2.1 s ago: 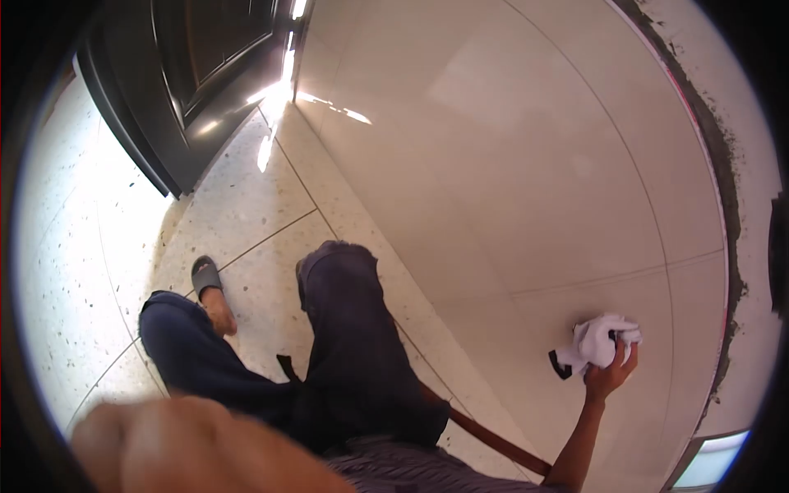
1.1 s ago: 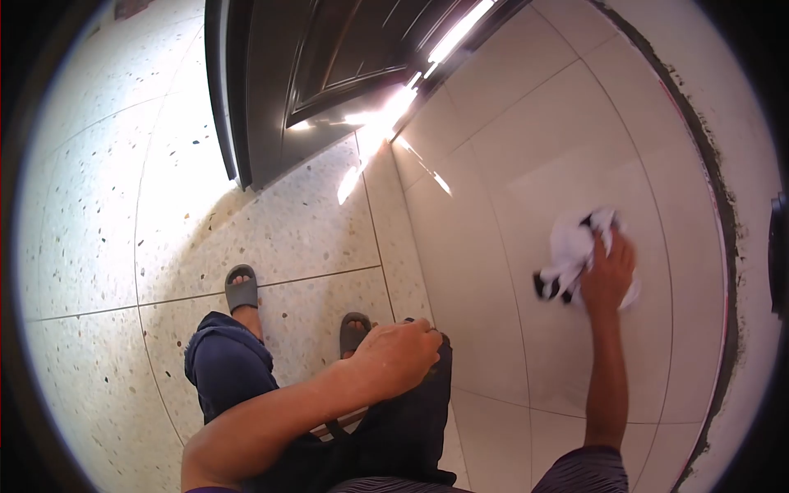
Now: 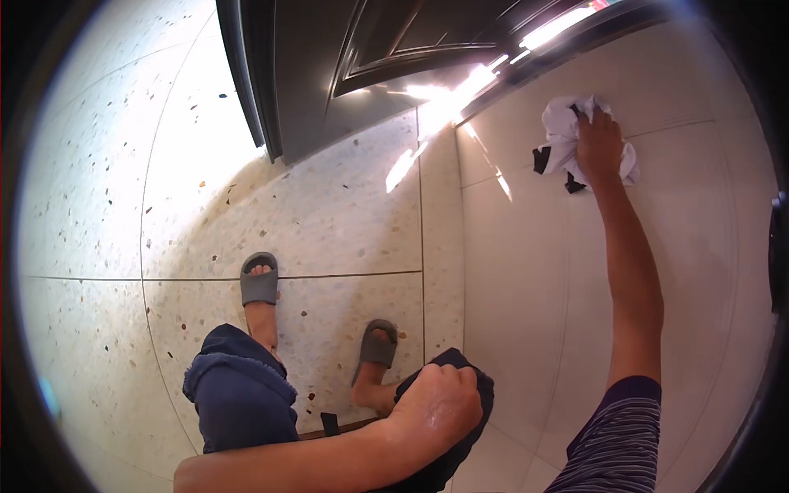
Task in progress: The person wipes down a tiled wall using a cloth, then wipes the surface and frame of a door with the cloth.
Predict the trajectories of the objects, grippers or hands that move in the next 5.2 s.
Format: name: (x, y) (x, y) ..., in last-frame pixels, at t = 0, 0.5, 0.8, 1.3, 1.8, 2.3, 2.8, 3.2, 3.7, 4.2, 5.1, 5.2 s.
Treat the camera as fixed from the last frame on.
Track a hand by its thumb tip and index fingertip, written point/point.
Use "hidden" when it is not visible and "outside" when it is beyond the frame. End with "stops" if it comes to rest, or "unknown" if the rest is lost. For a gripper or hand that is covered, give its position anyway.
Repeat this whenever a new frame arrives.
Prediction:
white cloth with black trim: (582, 143) (488, 257) (503, 310) (561, 387) (557, 401) (522, 231) (509, 262) (497, 317) (560, 390) outside (606, 397) (609, 393)
left hand: (448, 405)/(447, 401) (418, 389)/(412, 383) (418, 405)/(414, 397) (405, 429)/(409, 417) (400, 460)/(400, 453) (401, 446)/(400, 434) (405, 443)/(398, 430) (399, 442)/(398, 426) (409, 450)/(410, 438) (404, 456)/(405, 434) (381, 405)/(372, 386) (379, 406)/(372, 386)
right hand: (586, 130)/(585, 115) (485, 248)/(486, 242) (503, 306)/(502, 295) (564, 392)/(570, 373) (561, 403)/(566, 385) (523, 225)/(524, 220) (511, 254)/(512, 247) (499, 315)/(499, 305) (559, 397)/(567, 379) outside (612, 391)/(624, 374) (613, 386)/(625, 367)

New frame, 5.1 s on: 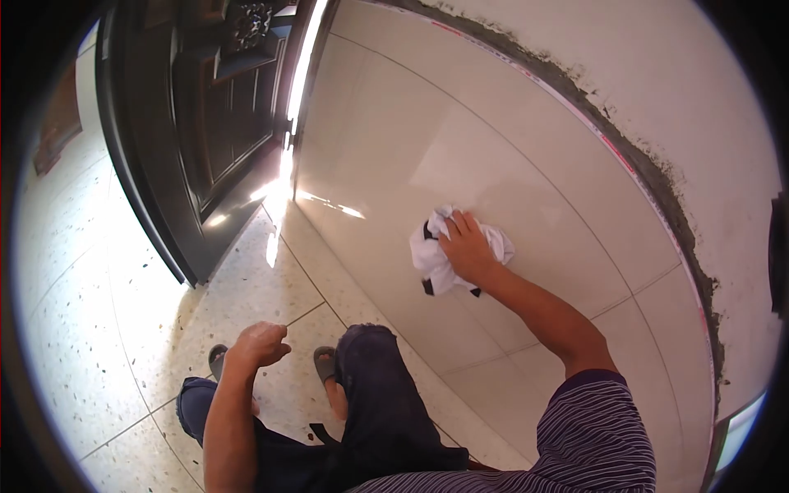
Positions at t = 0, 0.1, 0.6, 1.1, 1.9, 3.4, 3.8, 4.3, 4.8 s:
white cloth with black trim: (454, 251) (454, 248) (462, 233) (457, 250) (452, 248) (665, 375) (649, 362) (631, 416) (536, 440)
left hand: (286, 350)/(276, 343) (282, 349)/(275, 341) (279, 351)/(271, 342) (282, 347)/(273, 340) (279, 348)/(269, 341) (233, 363)/(224, 354) (231, 352)/(221, 348) (235, 362)/(223, 354) (226, 358)/(217, 358)
right hand: (452, 244)/(445, 227) (451, 241)/(443, 223) (470, 229)/(462, 202) (468, 236)/(471, 192) (464, 225)/(465, 204) (687, 373)/(695, 365) (666, 351)/(671, 343) (648, 415)/(654, 417) (556, 423)/(552, 416)

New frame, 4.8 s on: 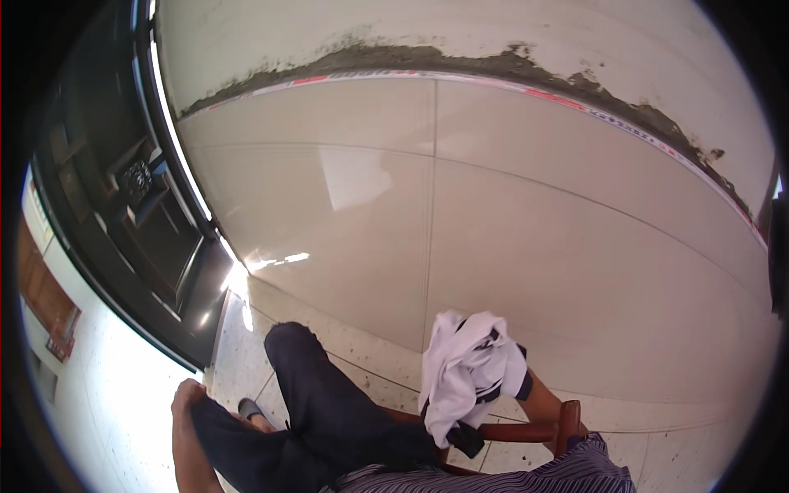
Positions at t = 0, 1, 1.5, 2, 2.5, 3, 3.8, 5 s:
white cloth with black trim: (469, 372) (403, 411) (402, 403) (401, 404) (399, 405) (402, 405) (399, 405) (391, 405)
left hand: (201, 388)/(198, 392) (208, 385)/(210, 384) (203, 387)/(203, 386) (209, 380)/(197, 383) (192, 385)/(178, 360) (191, 388)/(191, 376) (181, 385)/(187, 387) (181, 389)/(185, 388)
right hand: (485, 343)/(475, 337) (396, 419)/(386, 411) (385, 411)/(375, 399) (385, 411)/(377, 398) (381, 410)/(376, 400) (383, 410)/(376, 398) (382, 410)/(375, 399) (382, 417)/(381, 411)

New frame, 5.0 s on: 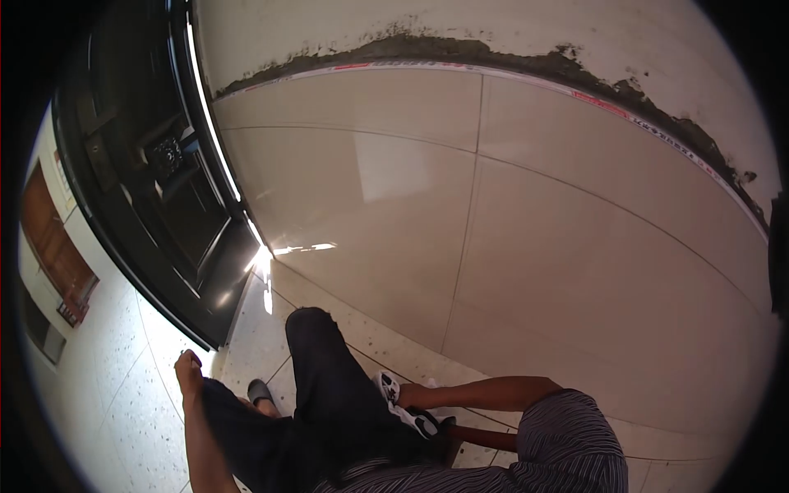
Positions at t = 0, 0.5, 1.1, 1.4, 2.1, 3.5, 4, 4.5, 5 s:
white cloth with black trim: (404, 403) (412, 371) (683, 262) (696, 258) (686, 260) (745, 290) (685, 270) (617, 191) (488, 219)
left hand: (191, 365)/(196, 364) (194, 365)/(202, 366) (205, 373)/(204, 376) (212, 375)/(208, 378) unknown
right hand: (394, 414)/(394, 408) (408, 364)/(391, 356) (705, 263)/(712, 248) (714, 253)/(721, 247) (705, 259)/(716, 245) (752, 298)/(758, 297) (696, 262)/(714, 256) (634, 172)/(633, 137) (478, 198)/(470, 187)

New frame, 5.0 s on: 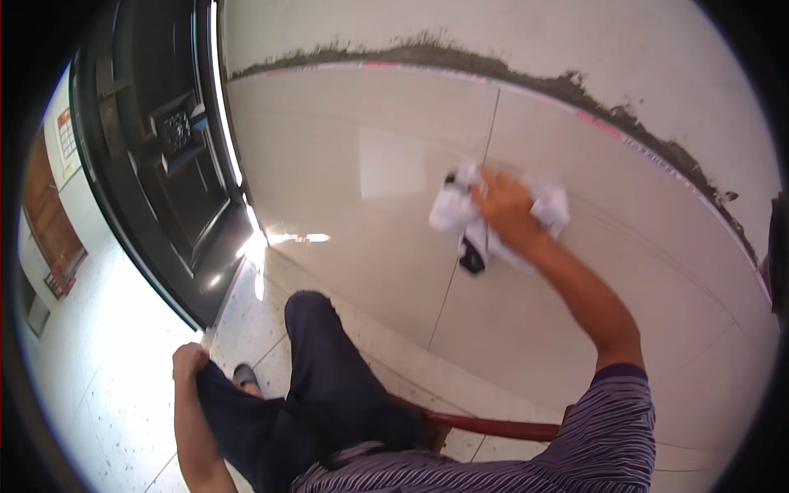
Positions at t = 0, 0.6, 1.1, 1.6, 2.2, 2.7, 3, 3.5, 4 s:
white cloth with black trim: (491, 216) (473, 261) (481, 193) (525, 241) (556, 263) (495, 299) (463, 233) (448, 271) (442, 257)
right hand: (483, 196)/(478, 186) (458, 250)/(457, 243) (477, 171)/(470, 157) (535, 224)/(531, 208) (580, 263)/(586, 234) (510, 276)/(497, 263) (478, 199)/(466, 183) (442, 245)/(439, 234) (454, 232)/(434, 220)

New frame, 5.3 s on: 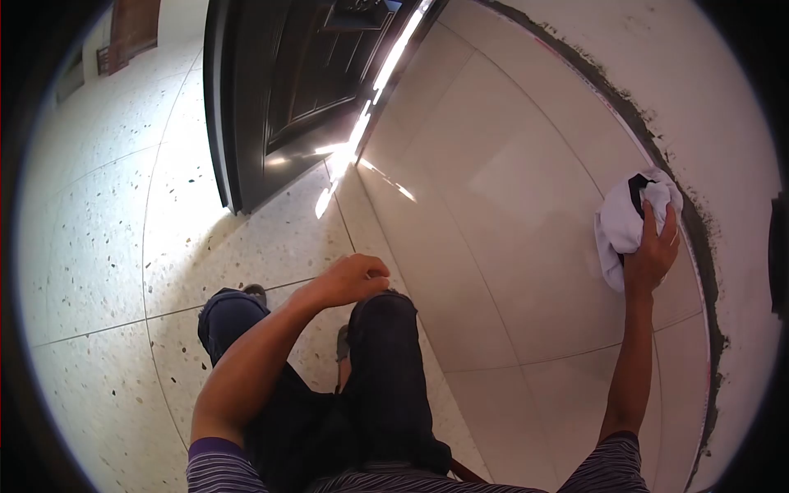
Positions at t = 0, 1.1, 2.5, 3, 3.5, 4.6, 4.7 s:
white cloth with black trim: (634, 224) (500, 212) (523, 304) (526, 167) (435, 201) (384, 182) (384, 207)
left hand: (390, 285)/(392, 272) (332, 291)/(327, 283) (332, 295)/(325, 284) (343, 289)/(337, 282) (335, 282)/(328, 275) (340, 283)/(336, 284) (336, 276)/(332, 277)
right hand: (636, 229)/(646, 203) (502, 204)/(496, 195) (526, 307)/(522, 297) (541, 162)/(528, 143) (438, 198)/(429, 189) (383, 178)/(381, 174) (383, 204)/(381, 200)

